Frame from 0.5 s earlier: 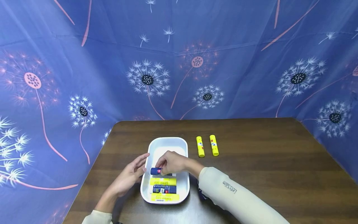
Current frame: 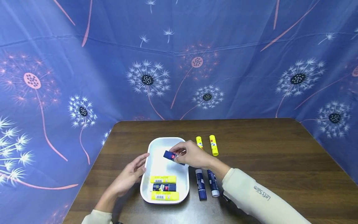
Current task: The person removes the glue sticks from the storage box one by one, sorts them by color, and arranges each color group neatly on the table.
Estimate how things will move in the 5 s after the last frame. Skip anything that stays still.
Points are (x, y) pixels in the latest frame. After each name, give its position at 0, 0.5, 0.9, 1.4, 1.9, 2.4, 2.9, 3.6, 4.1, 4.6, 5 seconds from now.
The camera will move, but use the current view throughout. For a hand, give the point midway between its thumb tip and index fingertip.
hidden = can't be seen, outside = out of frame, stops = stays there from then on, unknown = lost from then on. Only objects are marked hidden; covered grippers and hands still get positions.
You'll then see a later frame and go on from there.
navy blue glue stick: (176, 158) (198, 152) (213, 153) (224, 166) (225, 177) (224, 177) (224, 177) (223, 172) stops
right hand: (174, 158) (199, 148) (216, 149) (229, 162) (231, 174) (229, 176) (229, 175) (231, 170) (200, 151) (170, 162) (165, 169)

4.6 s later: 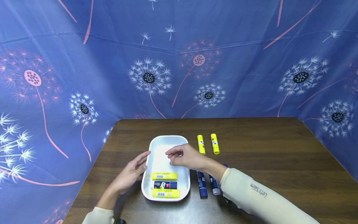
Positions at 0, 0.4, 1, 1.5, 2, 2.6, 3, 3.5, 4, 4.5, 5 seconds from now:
yellow glue stick: (164, 176) (164, 176) (164, 176) (163, 180) (163, 179) (167, 157) (188, 135) (208, 132) (222, 137) (226, 145) (225, 145)
right hand: (171, 161) (166, 167) (164, 174) (163, 182) (162, 181) (166, 157) (188, 133) (211, 129) (225, 133) (230, 142) (229, 143)

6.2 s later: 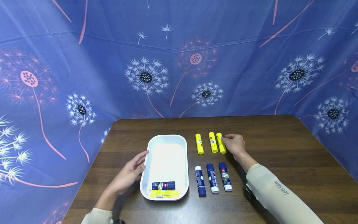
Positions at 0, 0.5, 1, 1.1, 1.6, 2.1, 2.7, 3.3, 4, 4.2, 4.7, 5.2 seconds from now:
navy blue glue stick: (162, 185) (162, 185) (162, 185) (162, 185) (162, 185) (162, 186) (162, 186) (164, 172) (185, 152) (193, 152) (208, 155) (228, 160)
right hand: (228, 138) (210, 129) (176, 148) (172, 152) (159, 176) (159, 188) (159, 189) (161, 172) (184, 149) (193, 147) (211, 149) (233, 156)

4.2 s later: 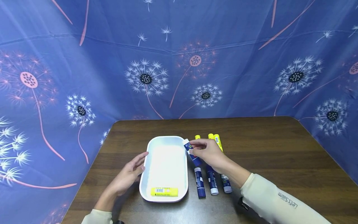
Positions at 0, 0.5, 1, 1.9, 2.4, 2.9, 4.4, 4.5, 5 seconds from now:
navy blue glue stick: (192, 153) (208, 156) (228, 162) (239, 177) (238, 178) (237, 178) (233, 175) stops
right hand: (193, 148) (211, 151) (233, 158) (242, 173) (242, 174) (242, 173) (184, 152) (179, 155) (165, 172)

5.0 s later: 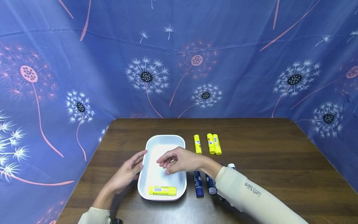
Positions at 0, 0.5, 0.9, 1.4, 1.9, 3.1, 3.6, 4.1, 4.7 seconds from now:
yellow glue stick: (163, 191) (163, 191) (163, 191) (163, 194) (163, 194) (176, 150) (193, 140) (213, 135) (228, 141)
right hand: (164, 170) (160, 184) (159, 191) (159, 197) (158, 197) (174, 146) (193, 133) (215, 128) (231, 136)

